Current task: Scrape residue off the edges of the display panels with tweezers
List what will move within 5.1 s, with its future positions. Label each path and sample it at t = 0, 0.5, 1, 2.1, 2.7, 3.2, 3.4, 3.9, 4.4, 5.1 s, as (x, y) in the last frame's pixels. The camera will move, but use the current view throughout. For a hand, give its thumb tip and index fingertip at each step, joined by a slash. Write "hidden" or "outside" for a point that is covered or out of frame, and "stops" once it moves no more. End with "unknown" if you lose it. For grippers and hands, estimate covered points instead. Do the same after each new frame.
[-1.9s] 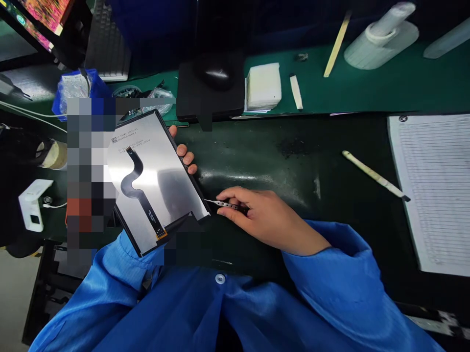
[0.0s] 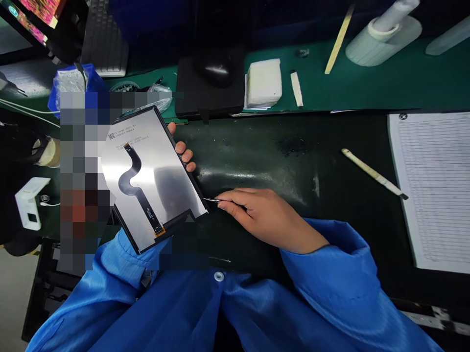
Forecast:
left hand: (141, 143)/(173, 127) (138, 142)/(171, 127) (142, 140)/(171, 126) (149, 141)/(172, 126) (148, 138)/(170, 125) (150, 134)/(170, 125) (148, 135)/(171, 124) (152, 134)/(170, 126) stops

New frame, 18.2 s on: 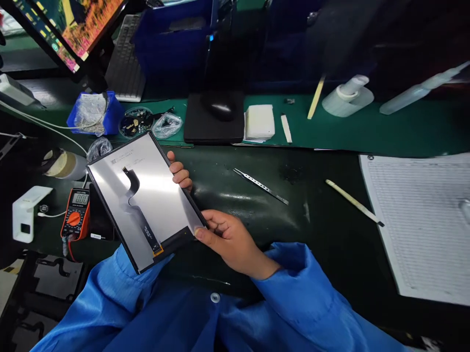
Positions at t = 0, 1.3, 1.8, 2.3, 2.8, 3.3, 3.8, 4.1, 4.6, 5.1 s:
silver-backed display panel with flex cable: (145, 200) (164, 212) (164, 212) (164, 210) (154, 206) (149, 197) (153, 192) (155, 192) (152, 191) (161, 197)
left hand: (156, 161)/(167, 156) (181, 168)/(186, 189) (179, 172)/(187, 186) (182, 171)/(188, 187) (182, 168)/(179, 194) (192, 171)/(187, 199) (183, 170)/(195, 185) (192, 170)/(202, 190) (192, 172)/(201, 187) (194, 174)/(200, 189)
right hand: (195, 231)/(190, 227) (228, 207)/(211, 202) (224, 205)/(211, 198) (222, 205)/(210, 198) (221, 218)/(204, 216) (216, 217)/(215, 228) (216, 230)/(212, 230) (212, 224)/(210, 225) (212, 225)/(207, 225) (212, 210)/(221, 226)

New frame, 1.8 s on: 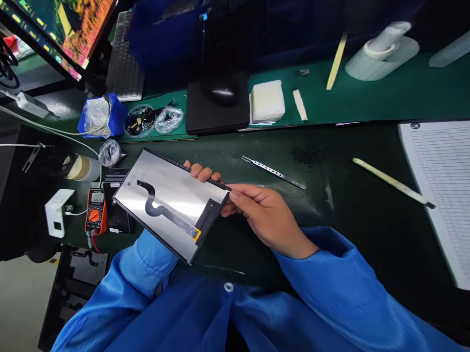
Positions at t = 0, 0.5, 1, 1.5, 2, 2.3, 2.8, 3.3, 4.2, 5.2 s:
silver-backed display panel with flex cable: (170, 204) (170, 203) (159, 199) (153, 191) (158, 186) (159, 186) (157, 185) (166, 191) (159, 189) (151, 186)
left hand: (184, 165)/(192, 178) (186, 164)/(193, 179) (185, 160)/(184, 186) (194, 163)/(191, 191) (187, 163)/(199, 176) (196, 162)/(206, 180) (195, 164)/(204, 178) (198, 166)/(204, 180) (188, 161)/(191, 180) (193, 163)/(196, 186)
right hand: (228, 193)/(215, 188) (226, 194)/(214, 188) (225, 206)/(209, 206) (221, 207)/(222, 218) (224, 220)/(219, 220) (219, 214)/(217, 216) (219, 216)/(214, 215) (216, 200)/(228, 216) (226, 217)/(216, 222) (222, 218)/(229, 224)

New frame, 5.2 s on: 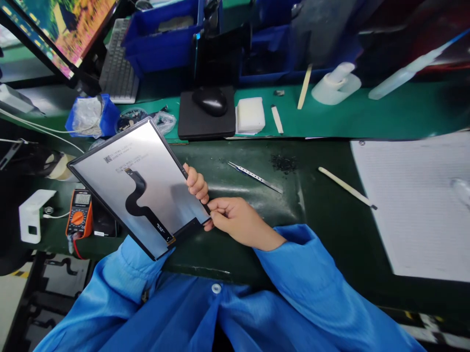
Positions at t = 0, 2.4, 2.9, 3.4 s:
silver-backed display panel with flex cable: (142, 187) (190, 205) stops
right hand: (210, 218)/(216, 223) (196, 221)/(201, 215) (200, 219)/(203, 217) (202, 221)/(205, 215)

